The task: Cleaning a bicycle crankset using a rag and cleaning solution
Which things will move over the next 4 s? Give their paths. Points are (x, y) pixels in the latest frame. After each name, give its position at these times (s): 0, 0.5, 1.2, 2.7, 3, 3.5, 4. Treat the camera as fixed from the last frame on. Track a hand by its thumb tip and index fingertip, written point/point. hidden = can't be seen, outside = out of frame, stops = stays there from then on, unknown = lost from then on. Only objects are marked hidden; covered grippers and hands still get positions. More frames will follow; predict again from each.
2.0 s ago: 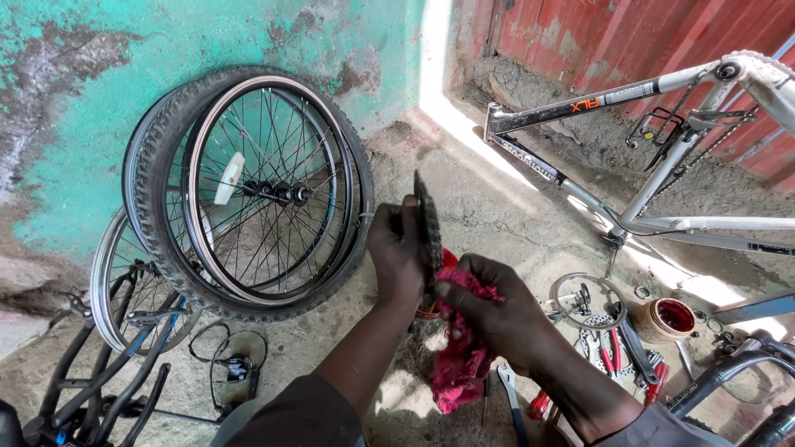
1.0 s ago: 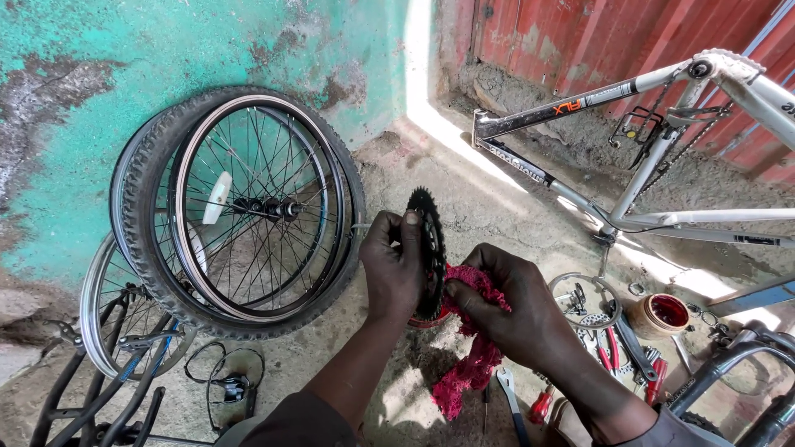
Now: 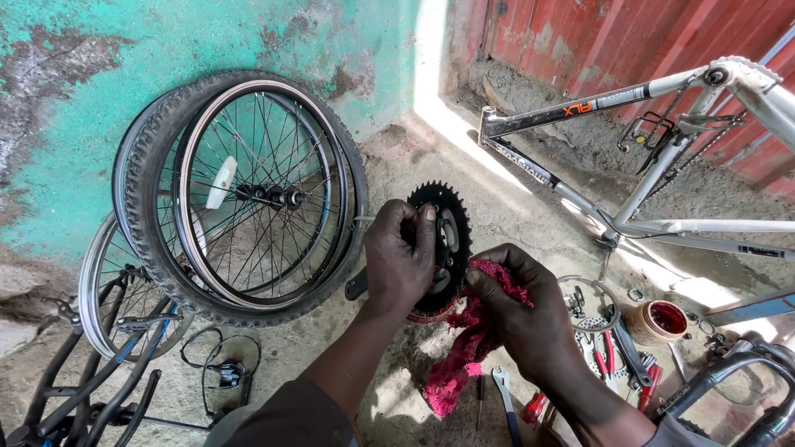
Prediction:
red rag: (472, 335) (480, 333) (486, 325) (484, 319) (480, 317) (472, 339) (478, 340)
left hand: (432, 212)/(416, 231) (431, 214)/(416, 232) (445, 222)/(427, 235) (412, 215)/(427, 229) (393, 237)/(405, 246) (385, 250)/(400, 255) (372, 259)/(391, 260)
right hand: (472, 278)/(470, 275) (480, 279)/(475, 277) (494, 262)/(493, 256) (472, 247)/(475, 246) (473, 246)/(480, 235) (455, 250)/(456, 240) (488, 250)/(480, 224)

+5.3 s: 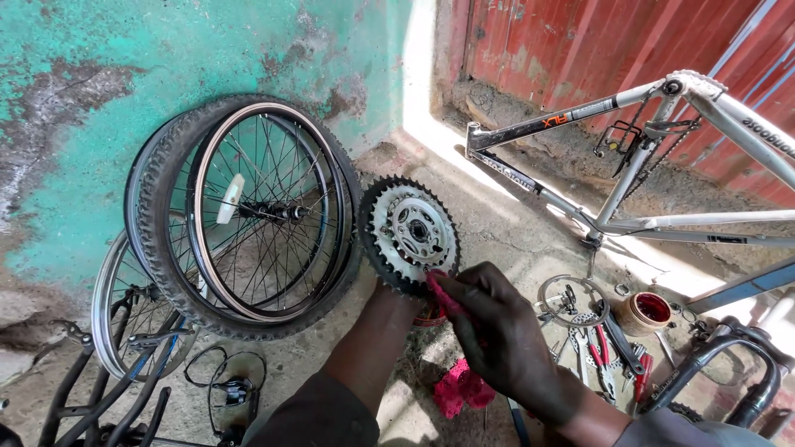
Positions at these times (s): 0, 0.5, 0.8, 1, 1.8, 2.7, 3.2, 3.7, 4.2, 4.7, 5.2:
bicycle crankset: (410, 236) (414, 236) (420, 242) (419, 241) (439, 250) (402, 245) (374, 237) (398, 234) (384, 230) (414, 244) (410, 253)
red rag: (458, 372) (443, 372) (455, 374) (461, 376) (478, 350) (486, 371) (460, 345) (469, 363) (474, 355) (463, 344) (455, 348)
left hand: (377, 207)/(402, 194) (376, 211)/(403, 194) (383, 205)/(407, 229) (384, 206)/(407, 230) (413, 209)/(421, 234) (380, 205)/(414, 202) (358, 217)/(388, 210) (342, 230)/(376, 218) (358, 202)/(404, 184) (358, 201)/(409, 180) (327, 222)/(356, 226)
right hand: (447, 308)/(429, 278) (425, 311)/(431, 296) (438, 304)/(443, 295) (441, 301)/(446, 284) (464, 278)/(471, 275) (479, 282)/(482, 277) (444, 338)/(444, 307) (431, 338)/(445, 303) (460, 308)/(442, 303) (445, 309)/(431, 294) (454, 297)/(447, 299)

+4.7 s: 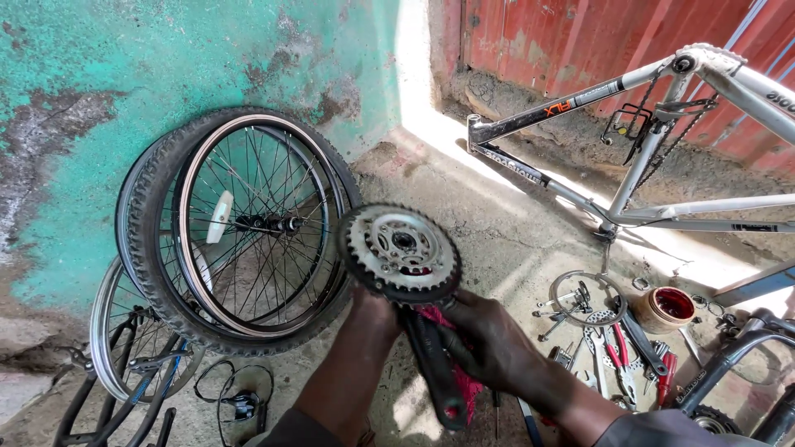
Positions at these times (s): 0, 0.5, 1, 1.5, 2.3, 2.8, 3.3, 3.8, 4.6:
bicycle crankset: (402, 260) (402, 266) (392, 273) (402, 272) (401, 265) (414, 252) (431, 241) (396, 229) (414, 279)
red rag: (457, 366) (448, 372) (442, 355) (425, 334) (436, 347) (452, 368) (467, 340) (494, 347) (482, 384)
black star-shaped crank cover: hidden hidden hidden hidden hidden hidden (415, 245) (382, 228) hidden
left hand: (344, 215)/(397, 190) (316, 236)/(350, 237) (305, 243)/(342, 250) (333, 237)/(346, 246) (323, 236)/(346, 228) (331, 208)/(360, 235) (390, 208)/(388, 235) (354, 202)/(350, 231) (397, 235)/(368, 226)
right hand: (437, 329)/(422, 313) (446, 316)/(439, 317) (427, 333)/(421, 323) (406, 344)/(399, 327) (422, 307)/(409, 323) (451, 291)/(461, 310) (485, 234)/(480, 273) (543, 241)/(491, 240) (462, 356)/(476, 368)

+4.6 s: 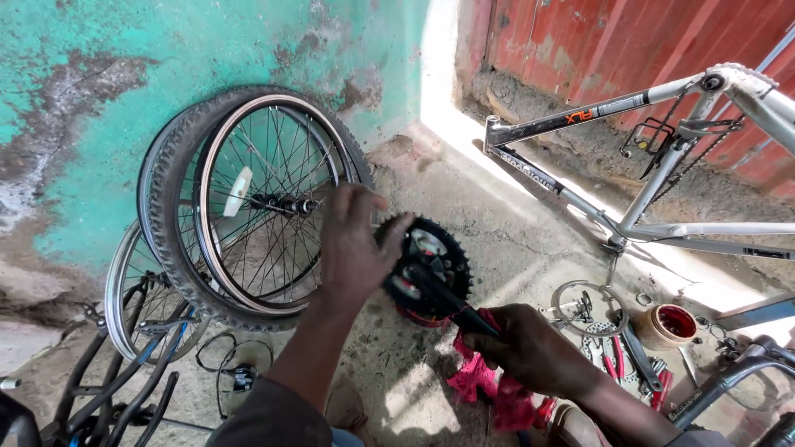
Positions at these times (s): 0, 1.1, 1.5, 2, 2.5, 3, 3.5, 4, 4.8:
bicycle crankset: (425, 269) (434, 252) (437, 247) (432, 242) (436, 241) (443, 271) (440, 281) (451, 271) (438, 259)
red rag: (484, 376) (488, 384) (487, 379) (482, 379) (482, 376) (498, 386) (496, 391) (498, 385) (489, 385)
left hand: (413, 225)/(384, 214) (439, 263)/(428, 241) (447, 253)/(411, 211) (450, 252)/(412, 212) (448, 254)/(437, 218) (412, 296)/(440, 247) (394, 281)/(438, 249) (408, 280)/(427, 248) (399, 240)/(387, 229)
right hand: (467, 348)/(479, 361) (463, 315)/(472, 334) (462, 314)/(486, 353) (460, 315)/(484, 353) (462, 323)/(477, 347) (496, 341)/(498, 347) (482, 348)/(499, 368) (492, 328)/(506, 354) (488, 317)/(495, 342)

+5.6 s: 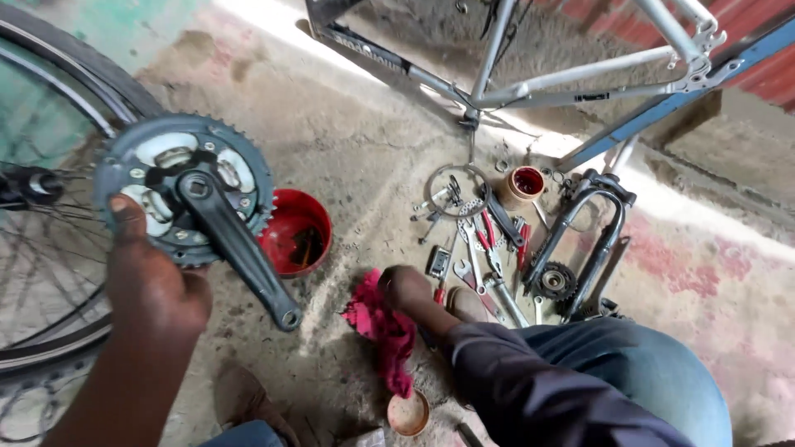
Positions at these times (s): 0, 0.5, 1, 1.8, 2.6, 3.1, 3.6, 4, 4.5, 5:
bicycle crankset: (190, 194) (195, 220) (202, 210) (162, 186) (141, 182) (174, 185) (195, 167) (200, 163) (194, 170) (178, 161)
red rag: (383, 329) (358, 315) (337, 401) stops
thin screwdriver: hidden hidden (372, 325) (394, 194) (234, 172) (233, 160) (241, 155) (225, 161) (244, 143) (228, 135)
black star-shaped crank cover: (176, 187) (191, 200) (201, 188) (21, 184) outside outside outside outside outside outside
left hand: (109, 210)/(150, 198) (161, 285)/(131, 218) (148, 217)/(169, 238) (45, 210)/(137, 199) outside/(102, 199) (45, 191)/(128, 190) (145, 182)/(172, 233) (153, 175)/(160, 164) (138, 177)/(136, 157) (128, 159)/(137, 152)
right hand: (390, 297)/(384, 299) (353, 327)/(367, 291) (363, 310)/(366, 304) (373, 192)/(387, 176) (216, 227)/(215, 172) (234, 234)/(231, 195) (188, 198)/(233, 209) (169, 215)/(230, 221) (175, 198)/(216, 177) (161, 180)/(172, 186)

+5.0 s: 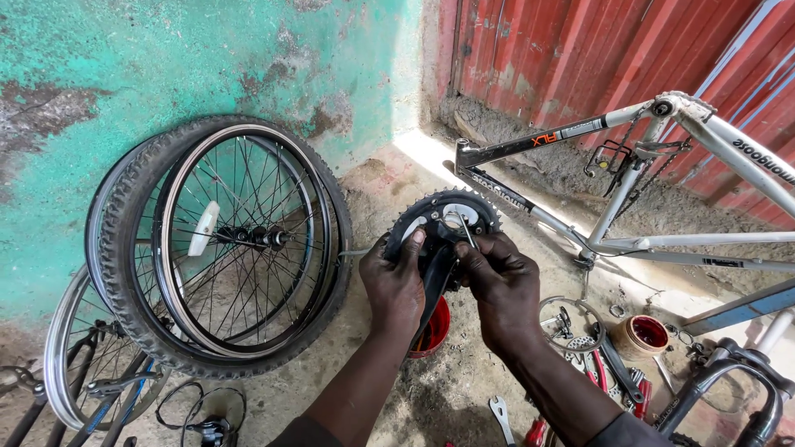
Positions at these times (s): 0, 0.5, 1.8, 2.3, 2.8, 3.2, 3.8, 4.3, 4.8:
bicycle crankset: (442, 241) (449, 245) (409, 243) (378, 253) (379, 248) (391, 249) (439, 290) (453, 287) (466, 294)
red rag: outside outside outside outside outside outside (530, 359) (489, 343) (507, 366)
thin screwdriver: (468, 233) (478, 228) (529, 220) (483, 387) outside outside outside outside hidden
black star-shaped crank cover: (440, 241) (445, 241) (495, 229) (477, 401) stops
left hand: (424, 235)/(424, 233) (428, 239)/(427, 239) (371, 226)/(366, 239) (344, 234)/(341, 252) (347, 231)/(348, 254) (359, 232)/(364, 246) (404, 263)/(410, 287) (431, 259)/(439, 293) (434, 263)/(437, 294)
right hand: (456, 245)/(456, 249) (454, 245)/(457, 256) (511, 229)/(513, 244) (475, 408)/(484, 409) outside outside (509, 303)/(509, 278) (473, 285)/(465, 276) (485, 288)/(475, 277)

